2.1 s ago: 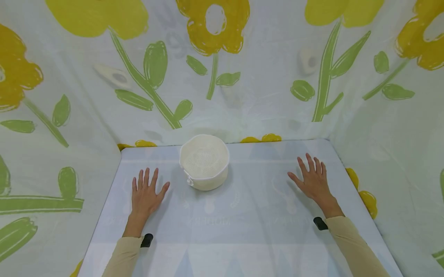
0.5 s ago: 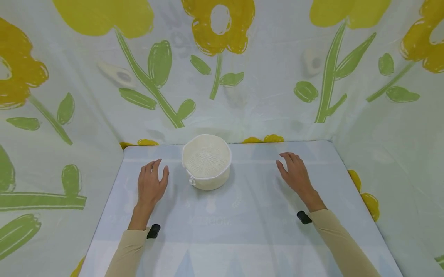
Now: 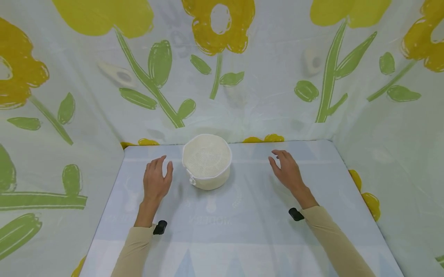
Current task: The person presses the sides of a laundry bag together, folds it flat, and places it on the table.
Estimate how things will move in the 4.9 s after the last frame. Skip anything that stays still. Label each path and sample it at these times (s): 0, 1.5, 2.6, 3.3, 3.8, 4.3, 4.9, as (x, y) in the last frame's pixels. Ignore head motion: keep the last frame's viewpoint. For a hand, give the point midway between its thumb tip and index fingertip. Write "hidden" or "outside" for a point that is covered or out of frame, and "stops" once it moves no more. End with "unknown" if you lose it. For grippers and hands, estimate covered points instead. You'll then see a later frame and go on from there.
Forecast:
round white mesh laundry bag: (207, 161) (207, 161) (210, 160) (217, 166) (224, 170) (230, 175) (236, 180)
left hand: (166, 161) (180, 155) (186, 157) (193, 162) (199, 166) (206, 171) (212, 177)
right hand: (270, 157) (237, 153) (230, 156) (238, 159) (245, 162) (251, 167) (257, 173)

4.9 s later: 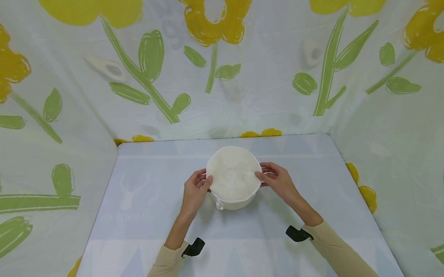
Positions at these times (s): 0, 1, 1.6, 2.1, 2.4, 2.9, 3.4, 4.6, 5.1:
round white mesh laundry bag: (234, 177) (236, 182) (236, 183) (236, 184) (236, 185) stops
left hand: (209, 174) (213, 180) (213, 181) (214, 182) (214, 183) (214, 185) (213, 184) (226, 189) (226, 189)
right hand: (255, 170) (257, 175) (256, 177) (256, 179) (255, 180) (255, 183) (255, 182) (240, 188) (240, 188)

